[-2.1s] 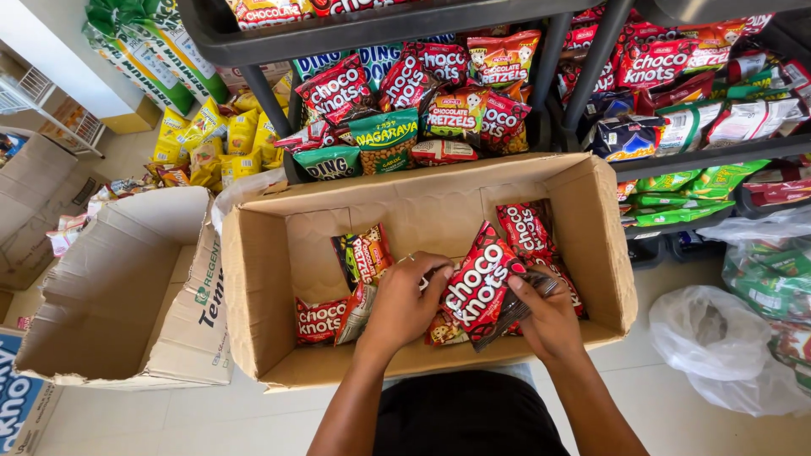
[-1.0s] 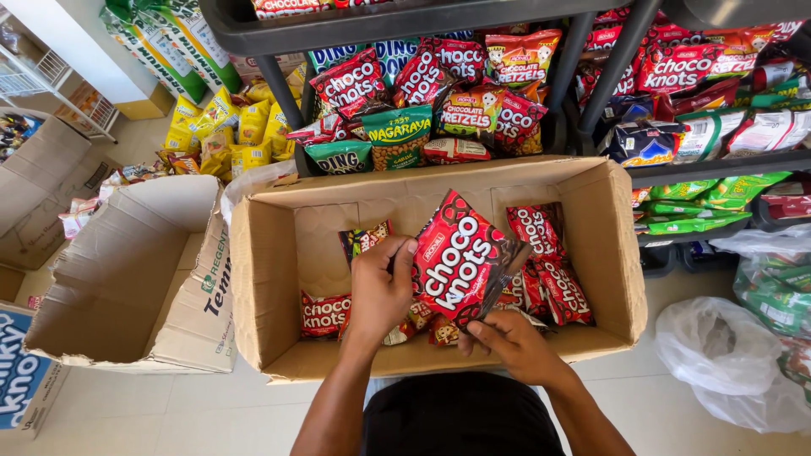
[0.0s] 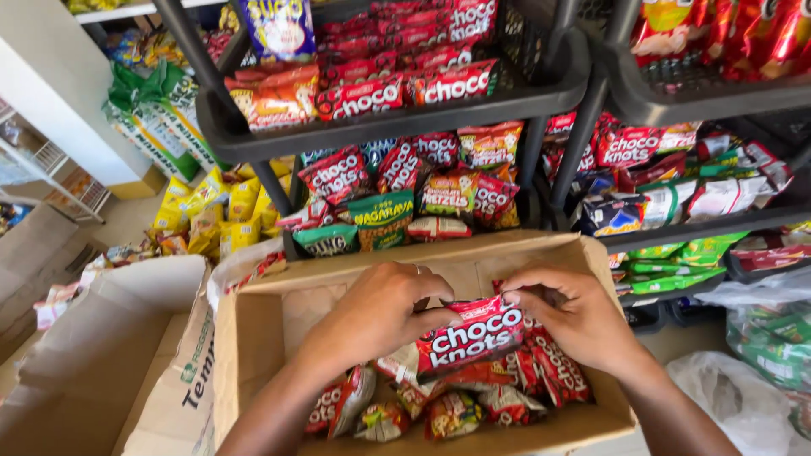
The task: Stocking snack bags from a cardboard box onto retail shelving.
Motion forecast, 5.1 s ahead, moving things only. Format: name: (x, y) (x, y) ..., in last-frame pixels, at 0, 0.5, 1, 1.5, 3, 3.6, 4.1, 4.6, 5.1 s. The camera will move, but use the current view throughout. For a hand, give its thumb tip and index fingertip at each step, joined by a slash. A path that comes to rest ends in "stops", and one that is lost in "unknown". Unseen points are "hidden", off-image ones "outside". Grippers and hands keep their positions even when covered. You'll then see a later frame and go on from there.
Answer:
red Choco Knots bag: (470, 334) (488, 61) outside outside (465, 17) (471, 17) (463, 15) (467, 16) (471, 12)
left hand: (450, 320)/(446, 303) (423, 29)/(424, 30) outside outside outside outside outside outside outside
right hand: (512, 300)/(504, 293) (553, 33)/(548, 26) outside outside outside outside outside (480, 36)/(480, 22) (486, 30)/(484, 18)

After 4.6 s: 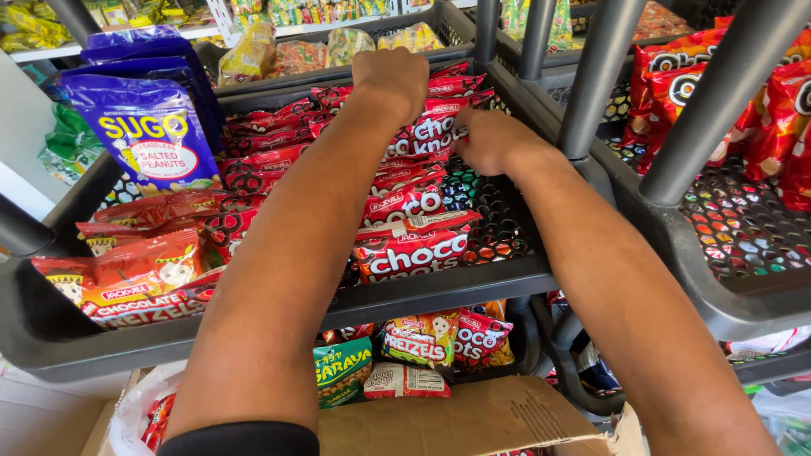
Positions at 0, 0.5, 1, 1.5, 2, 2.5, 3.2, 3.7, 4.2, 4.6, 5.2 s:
red Choco Knots bag: (438, 127) (442, 125) (434, 160) stops
left hand: (403, 101)/(408, 88) (398, 106)/(408, 88) (517, 297)/(525, 256) outside outside outside outside outside outside outside outside
right hand: (456, 153)/(457, 131) (464, 147)/(461, 127) (493, 208)/(495, 199) outside outside outside outside outside outside outside outside

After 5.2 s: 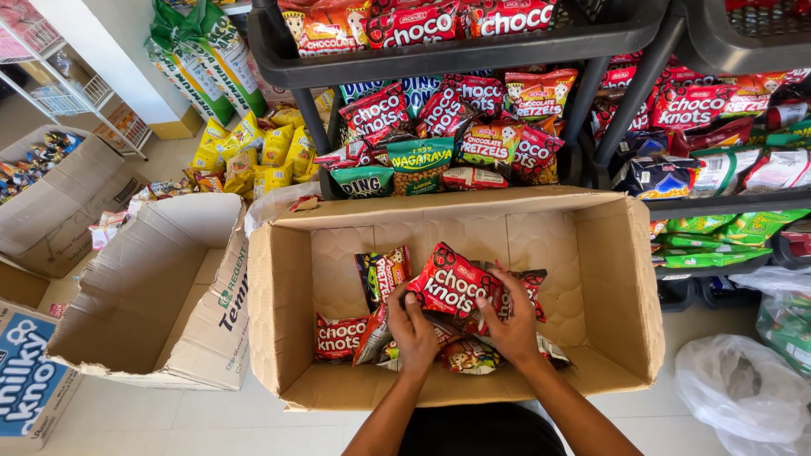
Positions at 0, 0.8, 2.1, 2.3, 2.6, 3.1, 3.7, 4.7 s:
red Choco Knots bag: (456, 288) (479, 348) outside outside outside outside outside outside
left hand: (410, 297)/(410, 285) (451, 341)/(445, 324) outside outside outside outside outside outside
right hand: (481, 300)/(495, 274) (528, 321)/(516, 315) outside outside outside outside outside outside

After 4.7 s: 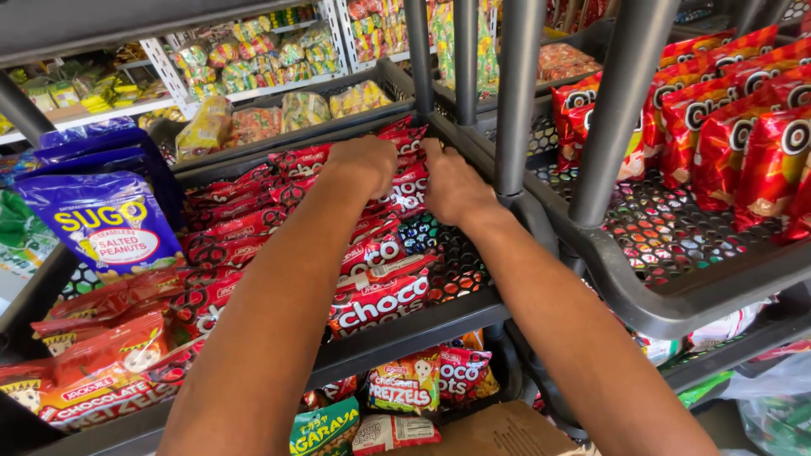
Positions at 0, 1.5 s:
right hand: (437, 190)/(427, 145) (415, 217)/(407, 206)

